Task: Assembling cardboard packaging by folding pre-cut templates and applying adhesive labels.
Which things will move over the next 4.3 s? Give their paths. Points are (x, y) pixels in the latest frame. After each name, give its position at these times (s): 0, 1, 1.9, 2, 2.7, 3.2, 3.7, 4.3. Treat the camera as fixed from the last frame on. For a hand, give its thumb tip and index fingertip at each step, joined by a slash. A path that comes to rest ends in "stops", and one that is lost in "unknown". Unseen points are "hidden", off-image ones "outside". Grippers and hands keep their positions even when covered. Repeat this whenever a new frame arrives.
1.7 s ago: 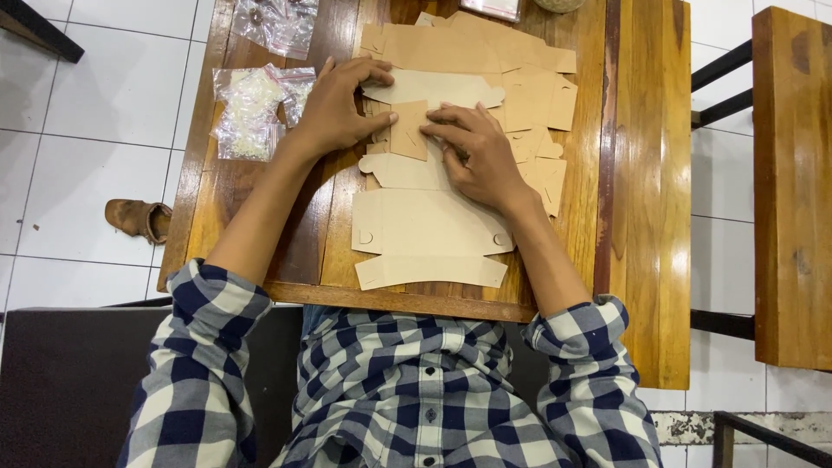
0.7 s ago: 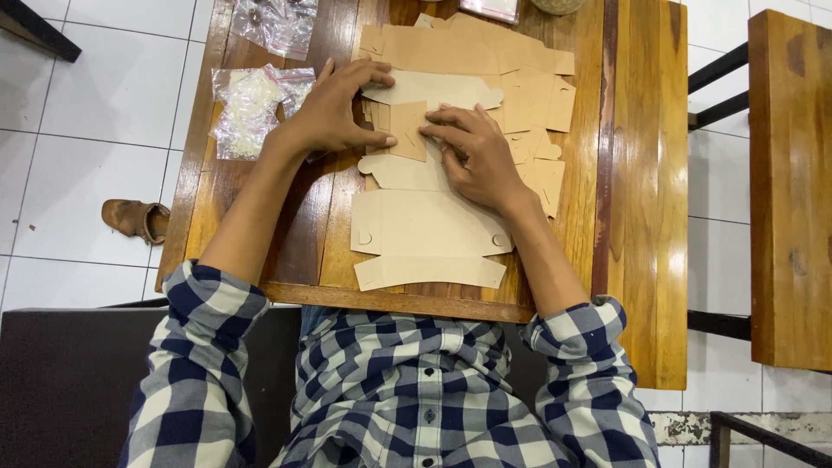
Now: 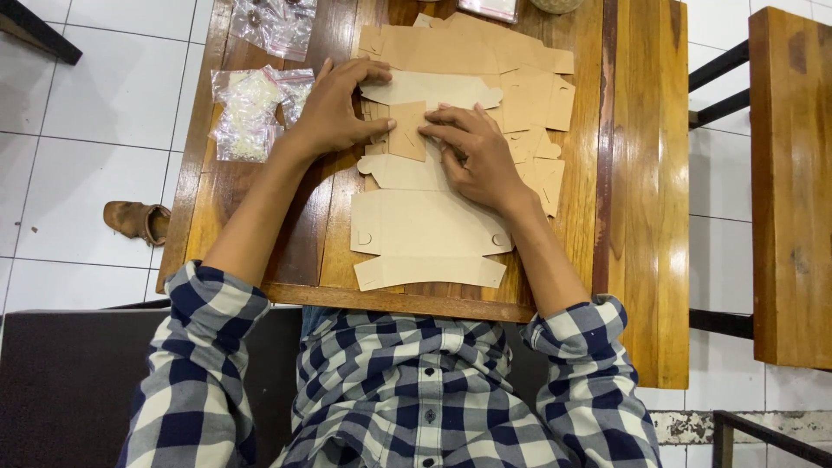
left hand: (394, 125)/(388, 82) (396, 143)/(391, 82) (394, 119)/(386, 86) (396, 115)/(385, 84) (392, 128)/(385, 83) (392, 147)/(389, 85) (395, 133)/(388, 88) (373, 103)/(382, 82)

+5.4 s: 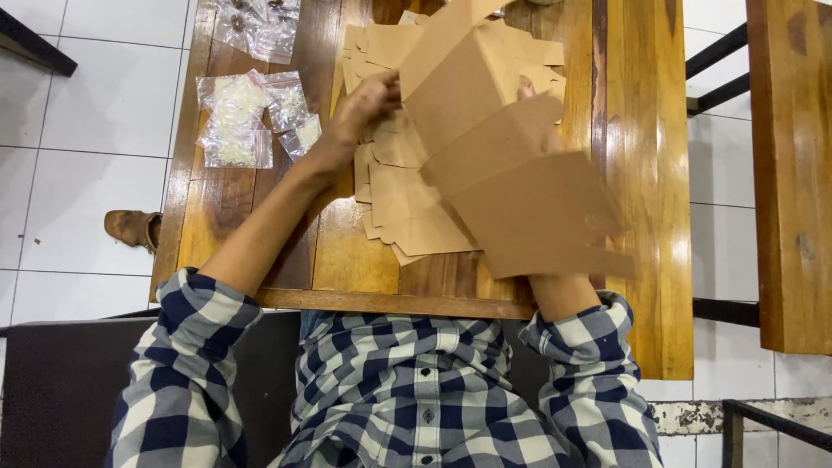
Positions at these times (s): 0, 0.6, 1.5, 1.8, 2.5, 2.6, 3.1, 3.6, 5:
pre-cut cardboard box template: (501, 146) (467, 145) (414, 170) stops
left hand: (382, 89)/(398, 72) (387, 97)/(382, 63) (373, 74)/(367, 97) (406, 120)/(398, 105) (429, 180)/(444, 142) stops
right hand: (500, 111)/(496, 120) (521, 123)/(508, 97) (471, 125)/(494, 141) (451, 143)/(452, 135) (462, 147)/(490, 63) (460, 151)/(509, 57) (454, 137)/(513, 60) (464, 105)/(515, 62) (460, 115)/(519, 61)

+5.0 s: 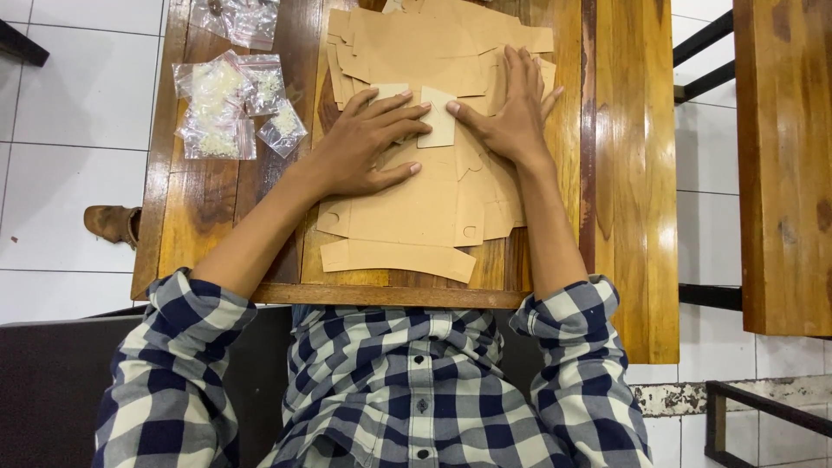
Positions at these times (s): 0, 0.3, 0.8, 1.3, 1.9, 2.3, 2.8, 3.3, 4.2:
right hand: (448, 102)/(508, 46) (448, 95)/(506, 49) (443, 127)/(502, 47) (443, 130)/(502, 48) (451, 92)/(510, 49) (445, 117)/(501, 49) (446, 142)/(496, 52) (443, 118)/(492, 54) (449, 122)/(493, 55)

